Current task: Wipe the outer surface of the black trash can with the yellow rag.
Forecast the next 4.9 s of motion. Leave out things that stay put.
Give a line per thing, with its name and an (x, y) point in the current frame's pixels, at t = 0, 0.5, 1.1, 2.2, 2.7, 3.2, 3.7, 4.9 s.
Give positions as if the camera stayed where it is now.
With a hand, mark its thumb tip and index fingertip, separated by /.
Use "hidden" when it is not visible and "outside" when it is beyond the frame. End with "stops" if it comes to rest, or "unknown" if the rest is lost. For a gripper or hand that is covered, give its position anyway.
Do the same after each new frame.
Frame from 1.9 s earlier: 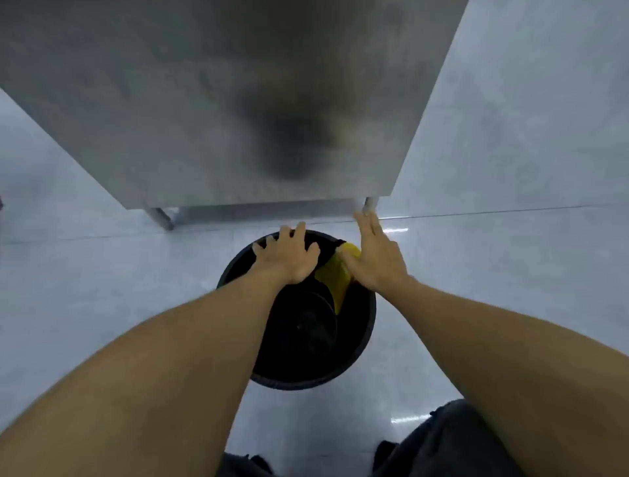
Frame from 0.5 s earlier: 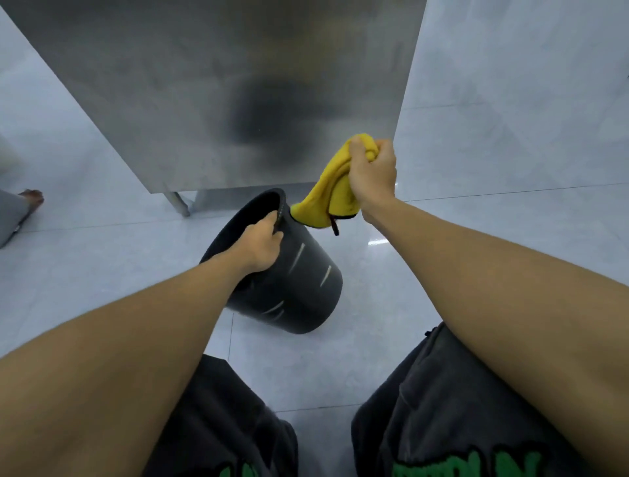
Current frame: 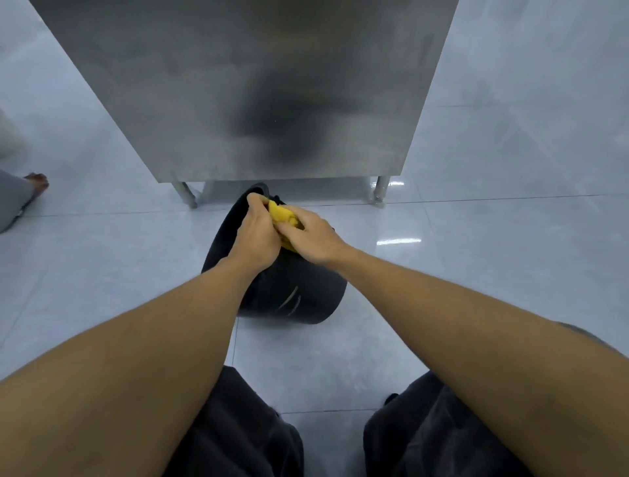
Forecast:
black trash can: (283, 270) (275, 261) (275, 263) (273, 271) (273, 275) (272, 268) (279, 266) (285, 262)
yellow rag: (284, 218) (300, 227) (310, 244) (330, 261) (291, 241) (303, 262) (319, 248) (324, 246)
left hand: (276, 217)/(270, 211) (260, 209)/(262, 189) (258, 212)/(257, 185) (243, 228)/(240, 210) (253, 231)/(247, 213) (252, 230)/(235, 210) (257, 232)/(243, 200) (261, 225)/(254, 209)
right hand: (275, 218)/(271, 214) (277, 232)/(275, 210) (279, 234)/(281, 217) (327, 254)/(327, 262) (265, 244)/(262, 223) (273, 269)/(277, 244) (318, 249)/(319, 243) (316, 242)/(318, 236)

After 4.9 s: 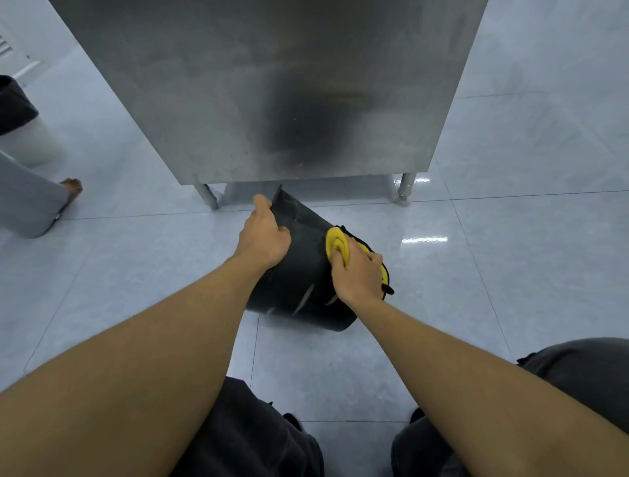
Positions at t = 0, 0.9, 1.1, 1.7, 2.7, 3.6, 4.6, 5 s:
yellow rag: (346, 250) (343, 250) (318, 236) (327, 242) (345, 246) (324, 244) (348, 250) (324, 237)
left hand: (280, 228)/(273, 211) (276, 236)/(267, 194) (281, 238)/(276, 197) (281, 233)/(280, 209) (285, 237)/(280, 207) (281, 227)/(275, 194) (292, 229)/(276, 189) (293, 235)/(283, 191)
right hand: (338, 246)/(340, 238) (325, 244)/(325, 232) (295, 232)/(289, 209) (303, 246)/(298, 225) (324, 242)/(327, 221) (297, 247)/(290, 221) (346, 253)/(347, 237) (312, 241)/(308, 215)

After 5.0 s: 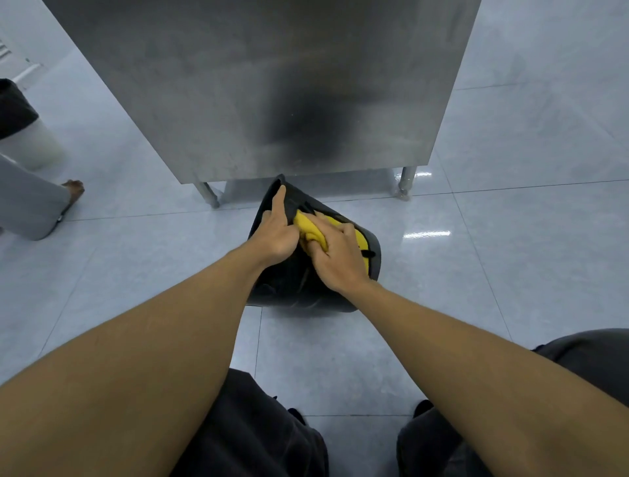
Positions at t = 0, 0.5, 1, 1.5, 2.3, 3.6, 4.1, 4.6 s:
black trash can: (306, 256) (306, 254) (298, 250) (304, 249) (301, 254) (298, 263) (299, 261) (292, 263)
yellow rag: (324, 232) (338, 241) (337, 262) (353, 248) (343, 243) (337, 240) (349, 242) (324, 249)
left hand: (292, 231)/(282, 187) (285, 237)/(279, 189) (285, 236)/(266, 200) (283, 239)/(270, 191) (279, 226)/(257, 187) (274, 232)/(265, 194) (269, 237)/(261, 215) (275, 232)/(258, 200)
right hand: (312, 236)/(308, 210) (326, 240)/(328, 219) (310, 282)/(304, 252) (354, 245)/(358, 229) (332, 247)/(337, 225) (325, 242)/(322, 227) (349, 244)/(347, 235) (306, 272)/(296, 240)

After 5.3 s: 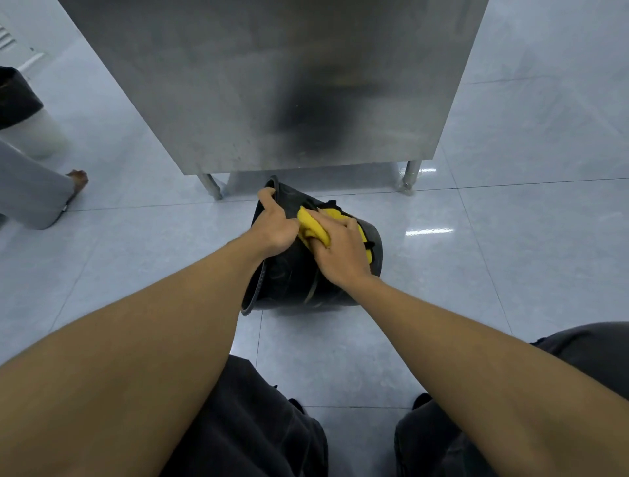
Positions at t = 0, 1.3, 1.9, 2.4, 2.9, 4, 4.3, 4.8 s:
yellow rag: (324, 227) (321, 239) (324, 227) (347, 236) (349, 236) (341, 244) (341, 236) (345, 237)
left hand: (293, 220)/(273, 194) (283, 228)/(256, 188) (299, 240)/(282, 184) (286, 236)/(271, 205) (287, 231)/(266, 187) (287, 221)/(268, 203) (290, 219)/(262, 187) (282, 228)/(260, 182)
right hand: (313, 233)/(309, 207) (302, 250)/(297, 227) (308, 233)/(307, 206) (342, 240)/(343, 220) (342, 238)/(348, 220) (325, 256)/(325, 226) (322, 235)/(318, 213) (337, 244)/(344, 223)

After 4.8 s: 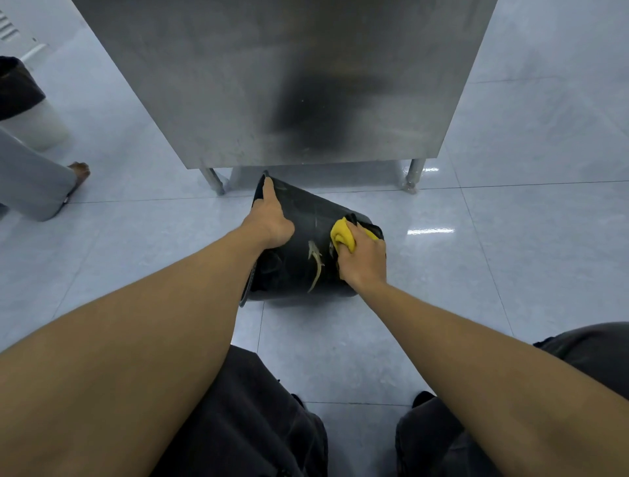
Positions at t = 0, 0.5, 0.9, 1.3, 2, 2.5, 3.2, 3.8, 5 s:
black trash can: (306, 243) (304, 244) (296, 252) (298, 247) (302, 244) (301, 240) (298, 249) stops
yellow rag: (348, 234) (348, 236) (324, 235) (339, 234) (348, 242) (342, 233) (340, 232) (336, 236) (318, 223)
left hand: (285, 223)/(264, 177) (283, 224)/(260, 184) (288, 219)/(260, 176) (272, 220)/(255, 181) (282, 225)/(266, 175) (277, 218)/(266, 190) (271, 219)/(258, 193) (272, 218)/(256, 190) (286, 225)/(274, 183)
right hand: (340, 240)/(347, 220) (340, 242)/(348, 219) (307, 243)/(301, 213) (337, 243)/(333, 226) (343, 238)/(344, 237) (337, 237)/(337, 231) (335, 235)/(330, 232) (325, 249)/(330, 226) (301, 225)/(295, 201)

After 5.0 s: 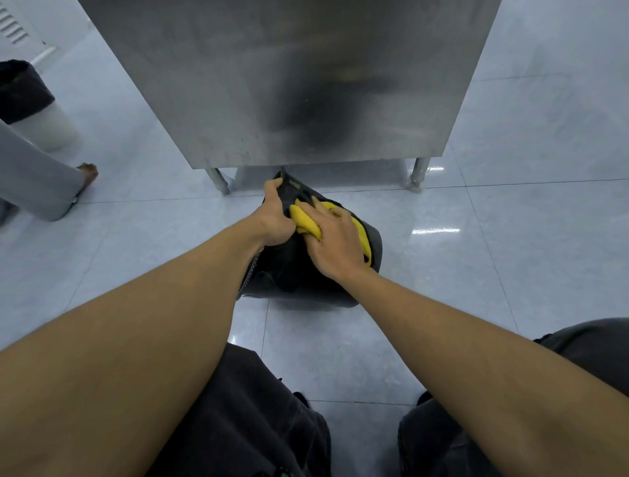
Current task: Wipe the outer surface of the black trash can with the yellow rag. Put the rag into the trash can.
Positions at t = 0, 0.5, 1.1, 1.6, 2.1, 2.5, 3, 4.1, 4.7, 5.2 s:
black trash can: (303, 248) (314, 246) (311, 242) (308, 242) (307, 247) (307, 243) (307, 245) (307, 246) (312, 249) (315, 247)
yellow rag: (322, 222) (343, 222) (354, 242) (334, 227) (322, 214) (330, 233) (306, 233) (335, 231) (339, 232) (369, 250)
left hand: (291, 224)/(279, 182) (297, 224)/(288, 180) (287, 208)/(283, 177) (287, 208)/(289, 177) (282, 210)/(281, 184) (285, 208)/(285, 184) (282, 207)/(284, 182) (288, 232)/(275, 190) (297, 228)/(282, 190) (307, 239)/(293, 199)
right hand: (306, 224)/(300, 200) (334, 218)/(331, 215) (350, 236)/(350, 238) (319, 229)/(328, 203) (338, 198)/(336, 194) (339, 223)/(336, 209) (295, 232)/(299, 214) (336, 225)/(338, 212) (341, 221)/(345, 212) (381, 241)/(381, 239)

